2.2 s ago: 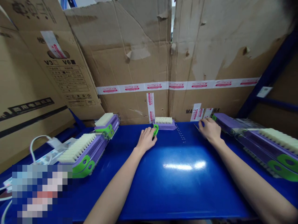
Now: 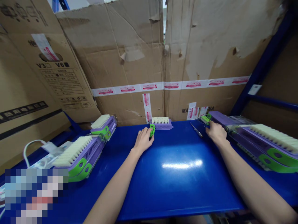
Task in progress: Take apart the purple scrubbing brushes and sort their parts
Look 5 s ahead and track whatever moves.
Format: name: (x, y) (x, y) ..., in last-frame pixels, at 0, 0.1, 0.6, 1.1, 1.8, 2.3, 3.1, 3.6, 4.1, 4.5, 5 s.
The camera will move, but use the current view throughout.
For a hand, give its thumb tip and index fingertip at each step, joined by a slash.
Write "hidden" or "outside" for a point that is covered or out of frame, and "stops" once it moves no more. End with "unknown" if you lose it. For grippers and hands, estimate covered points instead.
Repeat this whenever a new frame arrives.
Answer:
green plastic end piece: (152, 130) (151, 130) (158, 133) (157, 133) (168, 123) (196, 121) stops
small screwdriver: (197, 131) (197, 131) (197, 131) (197, 131) (197, 131) (197, 131) (197, 131) (197, 131) (190, 127) (190, 129) (193, 129)
left hand: (152, 135)/(153, 130) (153, 136)/(153, 130) (160, 141)/(163, 135) (148, 141)/(150, 144) stops
right hand: (206, 127)/(208, 124) (206, 127)/(209, 124) (177, 128)/(177, 125) (162, 137)/(163, 133) (171, 129)/(170, 127) (199, 123)/(199, 121) (197, 123)/(199, 122) (195, 120)/(199, 120) (190, 126)/(191, 126) (190, 129)/(190, 129) (192, 128)/(193, 128)

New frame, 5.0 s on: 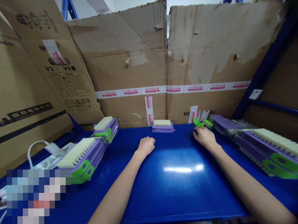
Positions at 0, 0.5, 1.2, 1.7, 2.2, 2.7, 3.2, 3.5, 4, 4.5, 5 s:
purple scrubbing brush with green end: (224, 124) (224, 124) (224, 124) (224, 124) (224, 124) (224, 124) (222, 123) (222, 123) (219, 109) (170, 140) (167, 141)
small screwdriver: (196, 132) (195, 132) (189, 133) (189, 133) stops
clear plastic cover: hidden hidden hidden hidden hidden hidden hidden hidden (230, 122) (183, 148) (180, 144)
left hand: (150, 145)/(152, 146) (149, 144)/(152, 146) (149, 144)/(152, 147) (149, 144)/(152, 146) (149, 144)/(152, 146) (150, 144)/(152, 146) (150, 145)/(152, 146) (150, 145)/(152, 147) (150, 144)/(152, 146) (147, 135)/(151, 133) (167, 146)/(165, 137)
right hand: (194, 132)/(195, 132) (195, 133)/(194, 132) (188, 135)/(187, 134) (187, 136)/(186, 134) (186, 136)/(184, 134) (197, 120)/(198, 118) (214, 121)/(221, 121) (215, 120)/(223, 118) (211, 108)/(221, 101) (169, 144)/(165, 126) (168, 122)/(167, 117)

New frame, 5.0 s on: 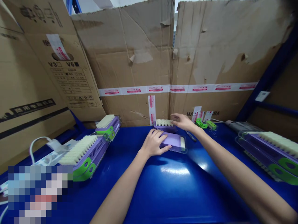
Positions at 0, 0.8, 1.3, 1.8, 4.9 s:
purple scrubbing brush: (164, 124) (165, 126) (175, 132) (216, 116) hidden
purple scrubbing brush with green end: (170, 141) (144, 130) stops
clear plastic cover: (183, 145) (155, 129) stops
left hand: (170, 146)/(167, 137) (150, 130)/(142, 128) stops
right hand: (171, 122)/(169, 116) (166, 130)/(166, 120) (178, 135)/(173, 123) (216, 117)/(217, 109) unknown

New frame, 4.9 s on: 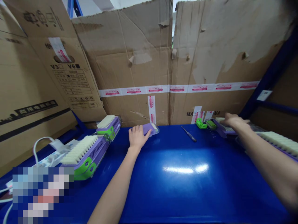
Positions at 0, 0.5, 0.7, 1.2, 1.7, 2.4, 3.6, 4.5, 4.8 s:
purple scrubbing brush with green end: (146, 130) (159, 132) (162, 133) stops
clear plastic cover: (156, 129) (170, 132) (173, 134) stops
left hand: (150, 130)/(142, 128) (159, 138)/(156, 127) (162, 139)/(160, 128) (162, 140)/(161, 126) (160, 139)/(159, 126) stops

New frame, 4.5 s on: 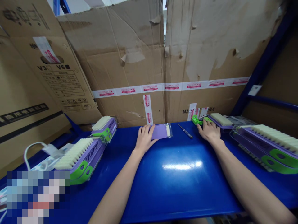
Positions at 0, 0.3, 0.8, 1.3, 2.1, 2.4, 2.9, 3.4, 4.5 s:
clear plastic cover: (169, 131) (169, 130) (169, 130) (169, 131) (169, 131) (169, 131) (169, 131) (169, 131) (177, 133)
right hand: (198, 124)/(204, 120) (199, 123)/(203, 120) (206, 128)/(207, 125) (205, 125)/(207, 123) (196, 127)/(196, 124) (196, 127)/(197, 124) (193, 124)/(194, 121) (167, 132)/(165, 123) (176, 134)/(171, 125)

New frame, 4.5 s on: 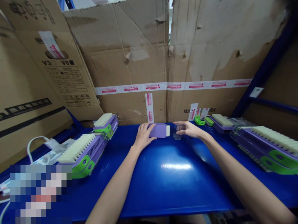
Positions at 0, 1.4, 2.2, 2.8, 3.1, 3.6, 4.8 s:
small screwdriver: (187, 131) (187, 131) (187, 131) (185, 130) (184, 129) (187, 123) (183, 127)
clear plastic cover: (178, 131) (218, 131) stops
left hand: (156, 138)/(156, 125) (156, 137)/(155, 124) (156, 136)/(154, 124) (156, 135)/(155, 126) (157, 134)/(151, 123) (163, 135)/(159, 124) (169, 127)/(168, 124)
right hand: (177, 133)/(173, 124) (216, 129)/(218, 128) (215, 128)/(216, 126) (170, 130)/(170, 123) (185, 130)/(186, 127) (188, 124)/(184, 124) (184, 127)/(181, 128)

